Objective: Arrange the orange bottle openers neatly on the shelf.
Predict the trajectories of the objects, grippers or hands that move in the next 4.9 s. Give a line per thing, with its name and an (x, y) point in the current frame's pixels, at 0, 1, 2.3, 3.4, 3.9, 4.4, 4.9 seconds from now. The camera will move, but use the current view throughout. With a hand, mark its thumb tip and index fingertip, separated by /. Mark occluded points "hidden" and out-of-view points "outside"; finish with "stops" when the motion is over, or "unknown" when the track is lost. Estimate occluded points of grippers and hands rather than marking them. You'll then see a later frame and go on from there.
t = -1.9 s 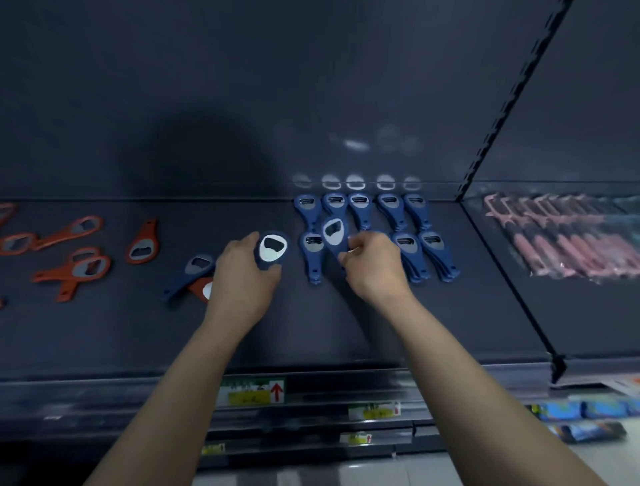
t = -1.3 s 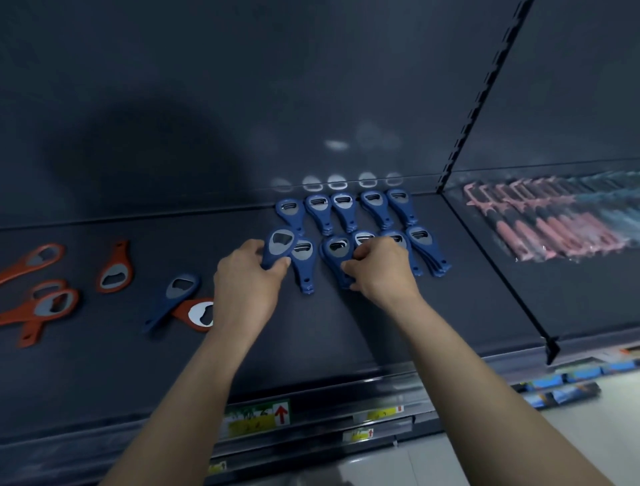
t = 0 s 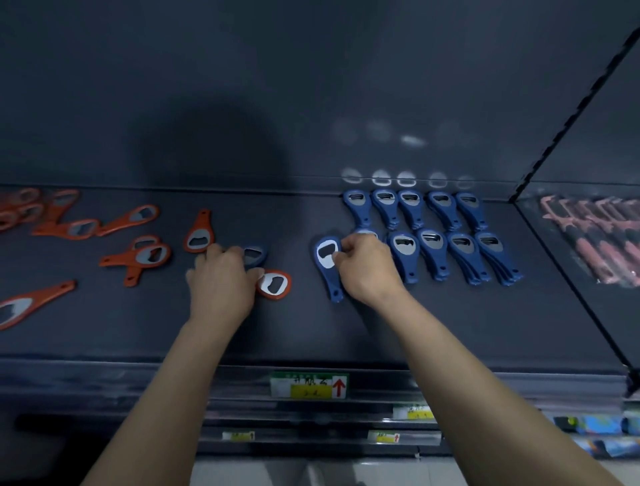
blue bottle opener: (328, 265) (471, 218) (489, 218) (379, 199) (410, 198) (412, 206) (407, 212)
blue bottle opener: (252, 257) (388, 194) (428, 210) (320, 225) (332, 234) stops
left hand: (256, 268)/(236, 258) (382, 204)/(382, 198) (425, 210)/(416, 201) (328, 220)/(305, 208) (333, 227)/(323, 226) (389, 244)/(359, 240) (384, 262)/(351, 230)
right hand: (338, 251)/(345, 265) (491, 212)/(484, 224) (504, 203)/(501, 203) (385, 187)/(386, 187) (423, 182)/(422, 180) (424, 192)/(422, 190) (419, 198)/(419, 194)

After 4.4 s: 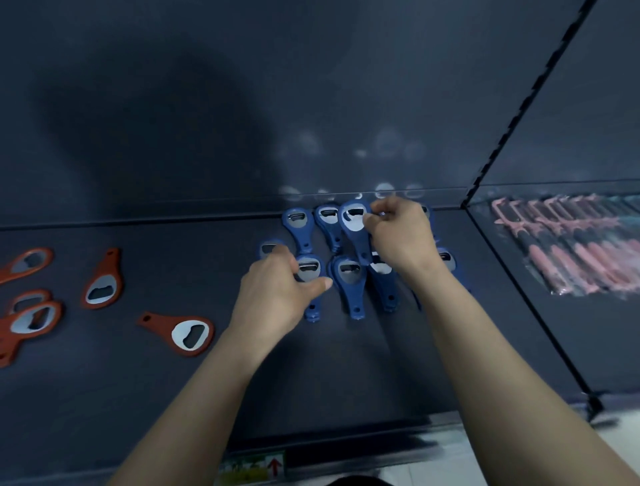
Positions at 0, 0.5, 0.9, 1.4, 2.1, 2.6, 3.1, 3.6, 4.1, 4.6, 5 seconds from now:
blue bottle opener: (355, 226) (349, 235) (357, 235) (387, 232) (322, 246) (254, 262) (228, 275) (227, 274) (231, 276) (220, 279) (222, 281)
blue bottle opener: (269, 250) (269, 250) (269, 250) (269, 250) (268, 255) (234, 270) (212, 259) (240, 290) (247, 286) hidden hidden
left hand: (330, 275)/(297, 273) (327, 295)/(287, 260) (323, 295)/(297, 275) (368, 291)/(351, 312) (274, 269)/(245, 268) (191, 266)/(213, 253) (185, 261)/(204, 243) (217, 290)/(222, 257) (226, 294)/(224, 262) (221, 300)/(200, 279) (222, 293)/(207, 268)
right hand: (367, 210)/(365, 207) (360, 218)/(361, 213) (368, 221)/(366, 219) (400, 220)/(397, 219) (333, 231)/(336, 236) (263, 247)/(257, 245) (233, 253)/(216, 257) (234, 252)/(227, 257) (260, 244)/(252, 230) (245, 274)/(239, 256) (256, 260)/(238, 241)

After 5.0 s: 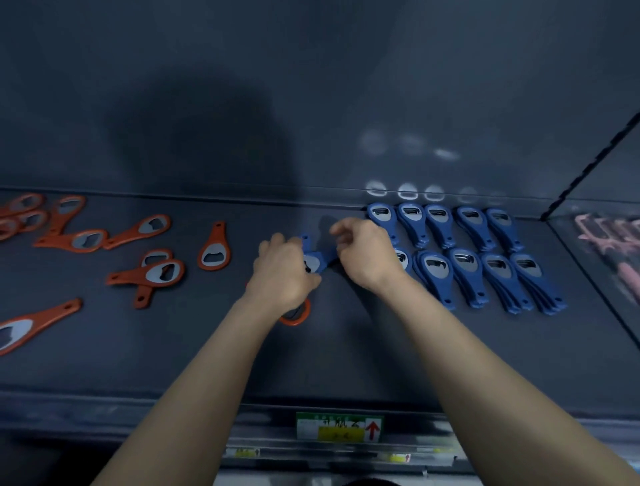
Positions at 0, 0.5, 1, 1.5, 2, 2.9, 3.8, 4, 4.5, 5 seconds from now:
blue bottle opener: (316, 262) (303, 248) (337, 236) (361, 244) (355, 269) (351, 275) (360, 259) (360, 266) (367, 269) (368, 269)
blue bottle opener: hidden hidden hidden (343, 235) (347, 226) (354, 232) (356, 220) stops
orange bottle opener: (295, 313) (297, 308) (288, 261) (276, 241) stops
left hand: (317, 272)/(302, 249) (296, 290)/(274, 274) (278, 244)/(287, 234) (340, 258)/(353, 248) (343, 247)/(354, 232) (339, 229)/(355, 222) (345, 231)/(358, 217) (344, 226)/(354, 210) (359, 285)/(383, 269) (358, 283)/(376, 272)
right hand: (350, 245)/(332, 227) (316, 252)/(322, 242) (345, 249)/(351, 248) (367, 259)/(379, 269) (359, 280)/(375, 281) (368, 291)/(373, 282) (359, 271)/(372, 274) (388, 264)/(390, 269) (405, 285)/(413, 282) (404, 286)/(414, 282)

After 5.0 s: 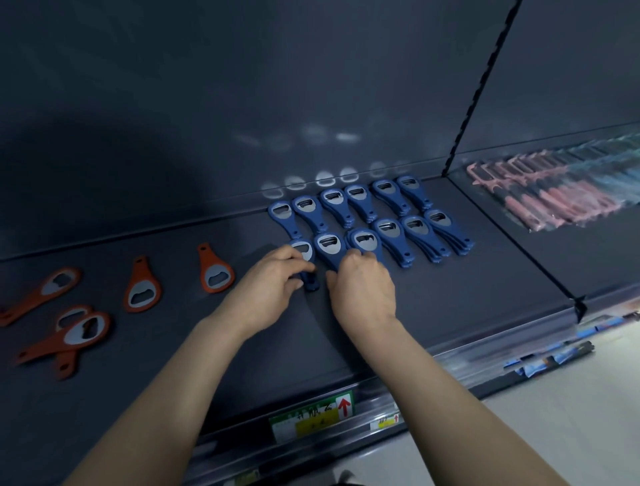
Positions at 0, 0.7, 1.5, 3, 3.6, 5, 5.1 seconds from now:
orange bottle opener: (214, 271) (216, 270) (197, 255) (142, 299) (196, 279) (191, 271) (193, 271)
orange bottle opener: (142, 287) (142, 287) (162, 293) (141, 325) (188, 295) (187, 275) (188, 275)
orange bottle opener: (72, 336) (48, 336) (44, 316) (79, 342) (107, 327) (188, 300) (197, 309)
left hand: (299, 276)/(313, 262) (145, 319)/(135, 305) (141, 288)/(146, 284) (67, 351)/(81, 313) (104, 335)/(104, 293) (123, 297)/(124, 302) (180, 295)/(164, 294)
right hand: (341, 266)/(350, 260) (216, 280)/(236, 266) (190, 268)/(209, 252) (100, 306)/(145, 289) (202, 276)/(183, 260) (184, 296)/(202, 265) (192, 289)/(205, 272)

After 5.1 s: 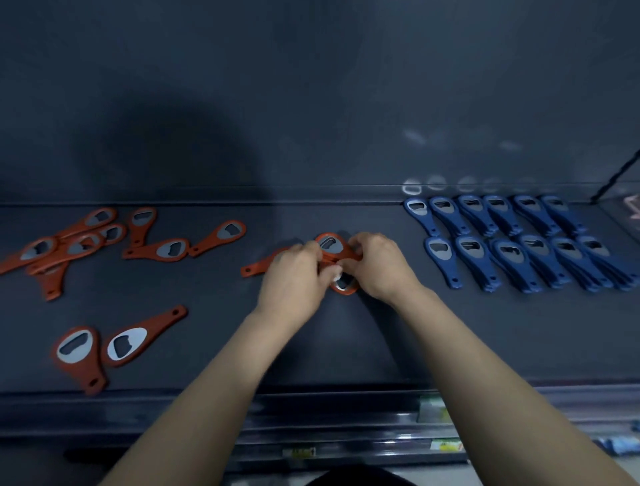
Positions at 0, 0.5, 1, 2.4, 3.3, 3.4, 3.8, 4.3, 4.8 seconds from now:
orange bottle opener: (334, 246) (355, 245) (362, 246) (359, 238) (388, 212) (388, 211) (387, 209) (389, 216) (389, 216)
orange bottle opener: (334, 248) (355, 247) (364, 250) (359, 240) (388, 213) (388, 212) (387, 210) (389, 218) (389, 218)
orange bottle opener: (342, 281) (330, 268) (343, 257) (359, 236) (388, 210) (388, 209) (388, 207) (389, 213) (389, 213)
orange bottle opener: (260, 266) (260, 266) (260, 266) (284, 256) (324, 263) (327, 266) (329, 268) (278, 261) (262, 249)
orange bottle opener: (139, 337) (139, 337) (139, 337) (139, 337) (139, 337) (139, 337) (139, 337) (181, 311) (197, 303)
left hand: (337, 264)/(320, 260) (341, 281)/(317, 264) (334, 269)/(354, 244) (265, 260)/(271, 259) (297, 261)/(315, 246) (301, 262)/(319, 249) (301, 268)/(319, 255) (188, 311)/(171, 299) (163, 294)/(194, 299)
right hand: (339, 262)/(348, 249) (364, 259)/(371, 244) (375, 255)/(360, 228) (373, 251)/(379, 253) (394, 224)/(404, 227) (395, 224)/(404, 226) (383, 218)/(407, 217) (284, 260)/(278, 255) (207, 234)/(234, 221)

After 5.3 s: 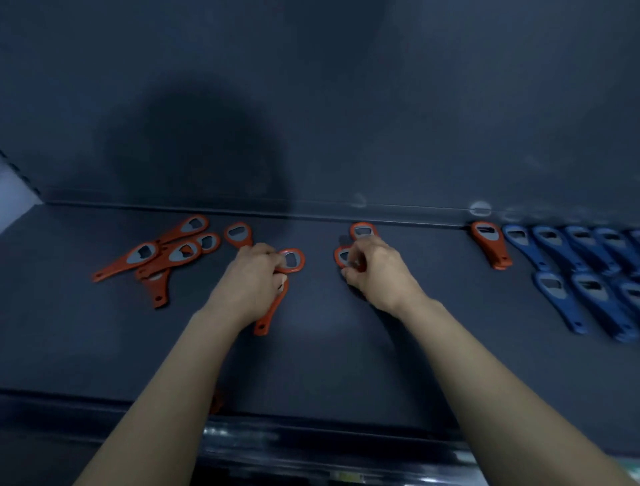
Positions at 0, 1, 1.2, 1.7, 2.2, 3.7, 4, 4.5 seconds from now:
orange bottle opener: (345, 258) (403, 279) (408, 260) (414, 254) (419, 254) (522, 293) stops
orange bottle opener: (363, 233) (415, 255) (417, 254) (414, 255) (418, 256) (518, 295) stops
orange bottle opener: (286, 261) (338, 268) (324, 292) (326, 312) (348, 290) (456, 253) (457, 245) (461, 236)
orange bottle opener: (269, 311) (269, 311) (309, 315) (307, 310) (325, 290) (428, 252) (429, 244) (432, 236)
left hand: (278, 271)/(282, 265) (341, 278)/(323, 251) (330, 304)/(305, 274) (316, 330)/(307, 314) (325, 313)/(324, 304) (452, 277)/(444, 277) (457, 269)/(448, 268) (461, 259)/(452, 260)
right hand: (344, 268)/(352, 264) (418, 287)/(429, 286) (420, 273)/(431, 279) (422, 261)/(440, 257) (437, 267)/(443, 259) (530, 313)/(539, 312) (512, 303)/(537, 307) (535, 296)/(535, 294)

